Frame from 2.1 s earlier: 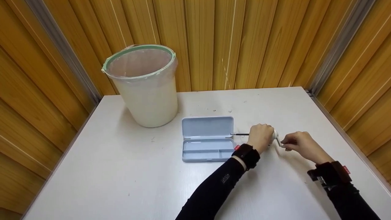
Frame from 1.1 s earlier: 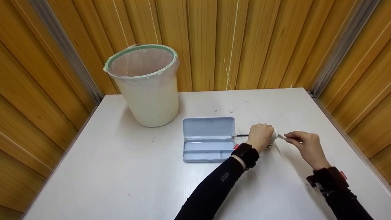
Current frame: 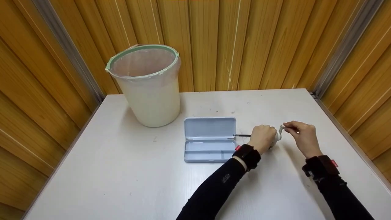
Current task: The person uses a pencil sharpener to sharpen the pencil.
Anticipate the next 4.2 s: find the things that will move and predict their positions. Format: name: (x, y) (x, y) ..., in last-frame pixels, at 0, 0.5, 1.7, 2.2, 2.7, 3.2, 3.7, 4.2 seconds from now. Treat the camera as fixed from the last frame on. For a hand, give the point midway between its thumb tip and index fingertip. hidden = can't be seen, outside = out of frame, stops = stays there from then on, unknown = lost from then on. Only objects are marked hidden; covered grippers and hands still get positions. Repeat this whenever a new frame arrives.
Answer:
white pencil sharpener crank handle: (281, 130) (280, 127) (278, 128) (277, 128) (281, 135) (280, 137) (279, 141) (279, 144)
right hand: (288, 129) (285, 127) (282, 128) (282, 128) (284, 141) (281, 144) (281, 150) (285, 152)

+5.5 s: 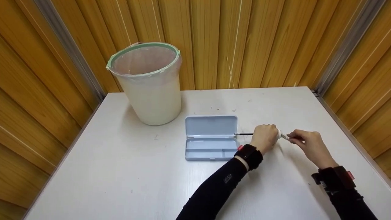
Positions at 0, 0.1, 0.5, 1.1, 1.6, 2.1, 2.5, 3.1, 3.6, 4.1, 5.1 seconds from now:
white pencil sharpener crank handle: (285, 137) (285, 136) (284, 132) (282, 127) (281, 125) (279, 126) (279, 126) (281, 131) (282, 137) (281, 142) (285, 138)
right hand: (292, 141) (293, 139) (291, 135) (288, 126) (286, 125) (283, 126) (283, 128) (284, 138) (283, 145) (287, 151) (292, 143)

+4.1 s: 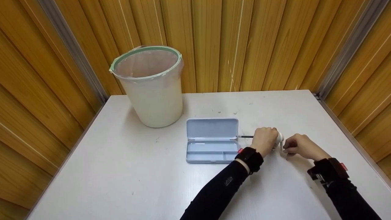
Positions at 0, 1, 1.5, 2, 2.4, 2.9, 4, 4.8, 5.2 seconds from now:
white pencil sharpener crank handle: (282, 145) (286, 142) (285, 136) (284, 131) (283, 129) (281, 128) hidden (283, 141) (281, 143)
right hand: (288, 154) (293, 146) (293, 139) (291, 132) (288, 129) (286, 128) unknown

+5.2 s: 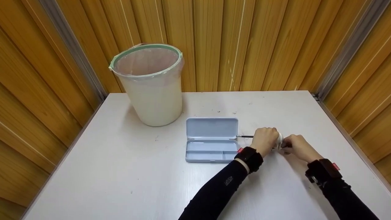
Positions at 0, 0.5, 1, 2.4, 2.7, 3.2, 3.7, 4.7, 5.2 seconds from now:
white pencil sharpener crank handle: (280, 143) (280, 144) (282, 146) (286, 138) (285, 137) (285, 135) (283, 130) (280, 129) (279, 130)
right hand: (284, 152) (285, 153) (288, 154) (293, 141) (293, 139) (293, 135) (289, 129) (284, 129) (283, 131)

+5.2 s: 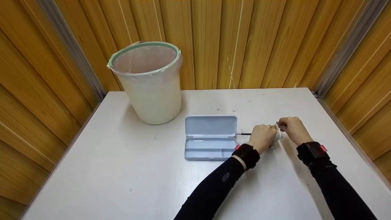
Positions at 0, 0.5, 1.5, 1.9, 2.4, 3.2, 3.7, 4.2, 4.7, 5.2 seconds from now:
white pencil sharpener crank handle: (278, 127) (281, 132) (280, 142) (281, 144) (284, 140) (284, 135) (283, 130) (280, 126) stops
right hand: (281, 128) (283, 140) (284, 151) (287, 152) (291, 147) (292, 137) (291, 130) (285, 125) (283, 126) (282, 130)

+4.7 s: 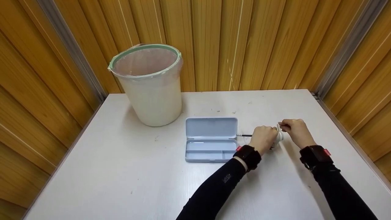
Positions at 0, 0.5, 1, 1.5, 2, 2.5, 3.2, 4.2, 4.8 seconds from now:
white pencil sharpener crank handle: (279, 128) (279, 130) (283, 137) (281, 144) (285, 142) (286, 137) (283, 131) (281, 135) (280, 144)
right hand: (283, 128) (282, 131) (283, 145) (286, 153) (291, 148) (293, 142) (289, 131) (281, 143) (285, 152)

